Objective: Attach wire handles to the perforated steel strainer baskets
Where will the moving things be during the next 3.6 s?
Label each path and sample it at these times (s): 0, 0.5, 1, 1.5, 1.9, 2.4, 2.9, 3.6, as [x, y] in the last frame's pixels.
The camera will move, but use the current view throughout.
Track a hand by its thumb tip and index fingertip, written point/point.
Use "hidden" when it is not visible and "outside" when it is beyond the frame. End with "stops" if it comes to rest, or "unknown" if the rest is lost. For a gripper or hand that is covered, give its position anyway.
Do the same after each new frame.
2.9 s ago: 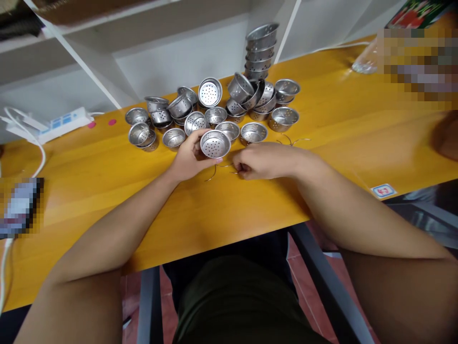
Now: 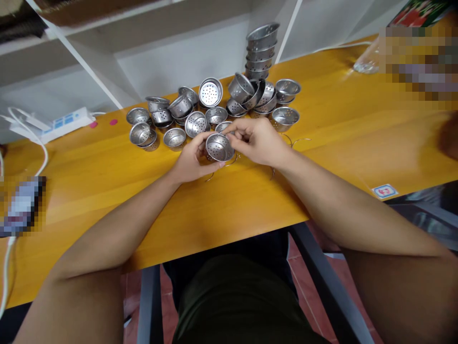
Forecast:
perforated steel strainer basket: [219, 147] [219, 146] [214, 152] [210, 149] [210, 149] [209, 149] [210, 149] [207, 146]
thin curved wire handle: [228, 138] [226, 138] [221, 154] [216, 149] [215, 149] [215, 149] [215, 149] [215, 141]
left hand: [224, 169]/[220, 136] [224, 170]/[221, 134] [226, 177]/[219, 137] [223, 176]/[214, 135] [222, 180]/[213, 133] [221, 173]/[212, 131] [222, 174]/[212, 130] [220, 165]/[205, 129]
right hand: [226, 137]/[221, 141] [227, 137]/[216, 133] [226, 163]/[224, 164] [218, 164]/[222, 163] [218, 163]/[220, 161] [217, 162]/[221, 160] [217, 162]/[220, 160] [221, 154]/[213, 144]

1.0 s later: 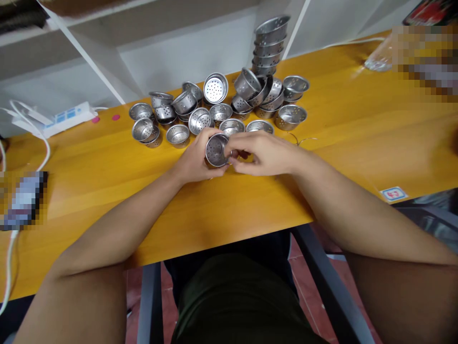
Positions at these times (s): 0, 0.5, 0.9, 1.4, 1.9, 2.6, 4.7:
perforated steel strainer basket: [218, 150] [214, 147] [213, 147] [213, 146] [214, 146] [211, 143] [123, 135]
thin curved wire handle: [225, 152] [220, 147] [218, 147] [219, 146] [219, 146] [218, 139] hidden
left hand: [229, 176]/[223, 134] [226, 174]/[218, 132] [224, 178]/[217, 130] [224, 171]/[216, 128] [225, 172]/[216, 127] [223, 163]/[209, 126] [133, 137]/[106, 113]
right hand: [229, 162]/[227, 162] [222, 162]/[225, 161] [221, 161]/[223, 159] [221, 160]/[225, 158] [221, 160]/[224, 158] [224, 152]/[217, 142] [238, 161]/[237, 163]

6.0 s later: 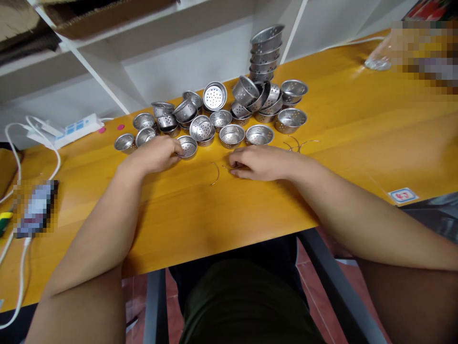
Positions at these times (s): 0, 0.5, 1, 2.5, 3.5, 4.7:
perforated steel strainer basket: [186, 147] [184, 149] [203, 140] [207, 148] [212, 150] [220, 154]
thin curved wire handle: [228, 168] [228, 168] [232, 171] [231, 153] [228, 137] [223, 151]
left hand: [177, 158]/[180, 161] [186, 163]/[173, 158] [211, 163]/[205, 119] [224, 164]/[208, 131] [229, 173]/[214, 137] [238, 182]/[221, 140]
right hand: [234, 172]/[239, 172] [241, 169]/[242, 174] [242, 176]/[240, 176] [241, 165]/[240, 162] [229, 141]/[227, 142] [225, 155]/[225, 153]

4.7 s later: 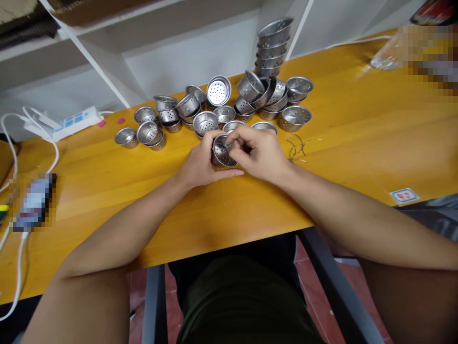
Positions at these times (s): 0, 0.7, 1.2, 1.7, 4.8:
perforated steel strainer basket: [223, 150] [220, 155] [220, 153] [220, 154] [180, 138]
perforated steel strainer basket: [264, 127] [264, 127] [264, 127] [264, 127] [251, 130]
thin curved wire handle: [228, 145] [228, 156] [223, 153] [222, 154] hidden
right hand: [228, 151]/[227, 149] [229, 172]/[236, 166] [227, 170]/[232, 167] [226, 172]/[231, 168] [235, 151]/[238, 120]

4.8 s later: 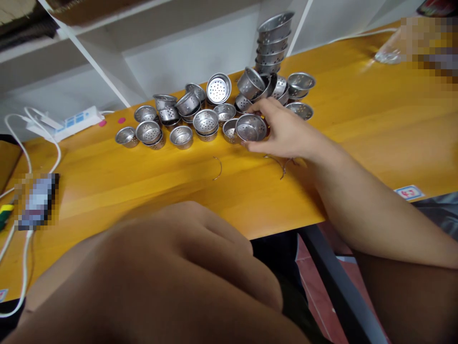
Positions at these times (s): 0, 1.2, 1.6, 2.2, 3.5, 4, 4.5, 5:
perforated steel strainer basket: [251, 128] [244, 129] [225, 138] [207, 138] [221, 145] [227, 149] [224, 151] [228, 151]
thin curved wire handle: [220, 168] [220, 168] [220, 168] [220, 171] [244, 138] [246, 125] [239, 134] [238, 134]
right hand: [235, 150]/[238, 118] [235, 152]/[232, 118] [219, 165]/[216, 114] [226, 171]/[218, 171] [244, 153]/[251, 145] [239, 133]/[241, 131] [236, 141]/[234, 139] [237, 141]/[236, 138]

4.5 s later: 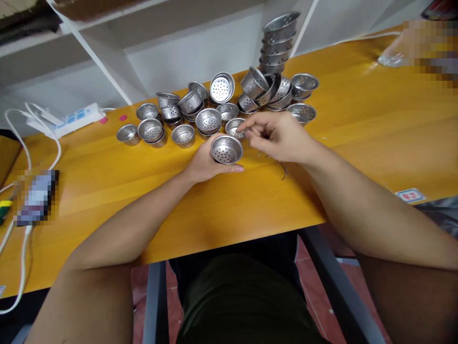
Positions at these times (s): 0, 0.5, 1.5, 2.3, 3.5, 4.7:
thin curved wire handle: [243, 133] [242, 133] [240, 135] [237, 136] [235, 145] [233, 156]
left hand: [244, 178]/[231, 142] [241, 170]/[235, 138] [236, 167]/[232, 134] [242, 169]/[230, 137] [244, 182]/[232, 131] [240, 181]/[231, 136]
right hand: [239, 140]/[237, 138] [240, 140]/[239, 137] [239, 143]/[235, 141] [238, 141]/[235, 141] [236, 149]/[231, 146] [243, 173]/[239, 170]

